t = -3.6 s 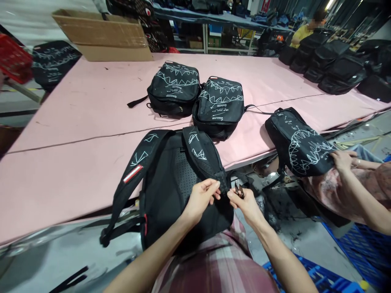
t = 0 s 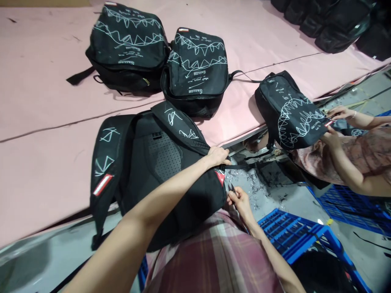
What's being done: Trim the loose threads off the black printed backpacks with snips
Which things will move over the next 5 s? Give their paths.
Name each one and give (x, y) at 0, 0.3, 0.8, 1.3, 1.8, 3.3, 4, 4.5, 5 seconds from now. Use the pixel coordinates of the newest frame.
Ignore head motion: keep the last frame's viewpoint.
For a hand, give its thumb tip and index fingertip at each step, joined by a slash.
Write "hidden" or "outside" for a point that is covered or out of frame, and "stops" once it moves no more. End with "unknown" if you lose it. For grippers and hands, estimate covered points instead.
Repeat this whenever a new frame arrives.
left hand: (232, 163)/(227, 154) (229, 176)/(221, 168) (227, 178)/(222, 177) stops

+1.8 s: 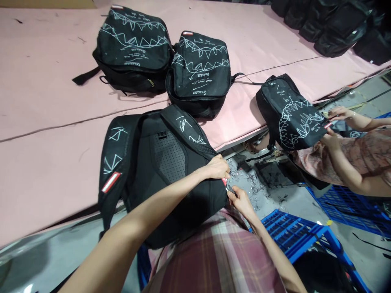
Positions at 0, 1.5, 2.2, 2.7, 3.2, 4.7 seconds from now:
black backpack with white print: (166, 171) (166, 172) (167, 171) (167, 172) (167, 172) (174, 174)
small black thread snips: (230, 190) (232, 188) (232, 189) (232, 188) (232, 187) (247, 177)
left hand: (231, 176)/(224, 177) (230, 176)/(225, 176) (230, 176)/(224, 176) (230, 176)/(224, 176) (230, 175)/(224, 177) (122, 215)/(130, 211)
right hand: (229, 193)/(231, 198) (230, 191)/(233, 198) (230, 192)/(231, 196) (230, 191)/(231, 195) (228, 188)/(232, 194) (238, 178)/(239, 184)

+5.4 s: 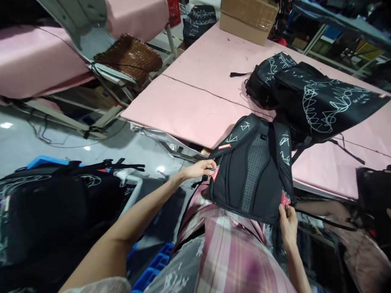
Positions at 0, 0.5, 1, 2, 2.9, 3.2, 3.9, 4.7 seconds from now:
black backpack with white print: (253, 169) (255, 169) (255, 167) (268, 171) (267, 170) (268, 169) (269, 173) (270, 172)
small black thread snips: (286, 208) (287, 210) (283, 229) (243, 220) (284, 219) (278, 224) (242, 215) (241, 216)
left hand: (215, 174)/(215, 171) (210, 186)/(218, 187) (233, 210)/(240, 197) (237, 210)/(243, 196) (242, 207)/(246, 204) (246, 217)/(248, 219) (236, 204)/(233, 208) (242, 204)/(239, 208)
right hand: (281, 206)/(281, 208) (281, 207)/(280, 210) (276, 223)/(277, 229) (236, 216)/(233, 216) (276, 212)/(272, 208) (271, 218)/(266, 213) (245, 214)/(243, 210) (245, 214)/(244, 217)

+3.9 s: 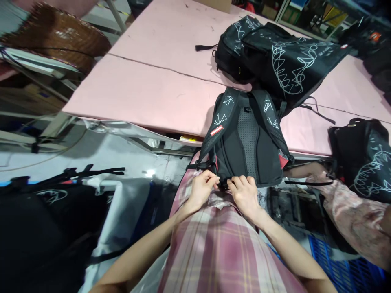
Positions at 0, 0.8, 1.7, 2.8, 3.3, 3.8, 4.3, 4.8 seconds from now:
black backpack with white print: (247, 140) (248, 138) (249, 140) (239, 146) (232, 144) (231, 142) (228, 142) (227, 142)
small black thread snips: (227, 186) (226, 188) (256, 189) (291, 195) (248, 157) (245, 157) (239, 148) (222, 144)
right hand: (230, 185)/(228, 182) (230, 184)/(230, 188) (248, 189)/(250, 181) (293, 193)/(286, 183) (248, 153)/(241, 151) (246, 155)/(239, 152) (238, 149)/(235, 146) (223, 145)/(223, 143)

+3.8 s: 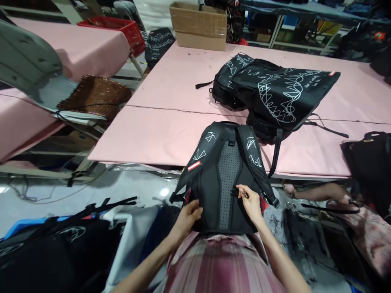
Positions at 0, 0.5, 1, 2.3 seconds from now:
small black thread snips: (242, 194) (234, 185) (216, 182) (222, 180)
left hand: (205, 210)/(207, 200) (188, 174)/(200, 167) (190, 178)/(187, 175) (203, 165)/(202, 164)
right hand: (243, 192)/(236, 188) (232, 187)/(230, 182) (217, 183)/(218, 180) (219, 182)/(220, 177)

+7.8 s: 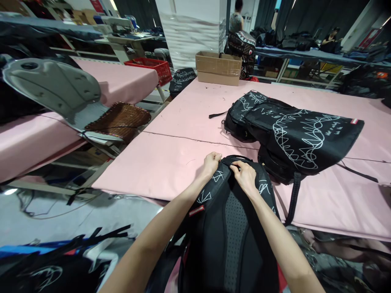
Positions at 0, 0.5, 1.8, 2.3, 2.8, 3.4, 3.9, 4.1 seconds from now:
black backpack with white print: (233, 226) (234, 228) (236, 217) (240, 217) (241, 216) (241, 221) (246, 230) (244, 232)
small black thread snips: (232, 167) (249, 170) (272, 216) (285, 200) (278, 191) (275, 191) (283, 218) (284, 218)
left hand: (220, 155)/(220, 160) (202, 156)/(203, 147) (276, 191)/(275, 189) (275, 184)/(274, 183) (277, 182)/(274, 183) (276, 181)/(274, 183) (274, 209)/(270, 210) (272, 210)/(267, 211)
right hand: (231, 165)/(232, 164) (247, 169)/(247, 166) (265, 213)/(260, 209) (283, 201)/(286, 196) (279, 193)/(277, 192) (278, 192)/(275, 193) (288, 220)/(284, 217) (285, 220)/(281, 216)

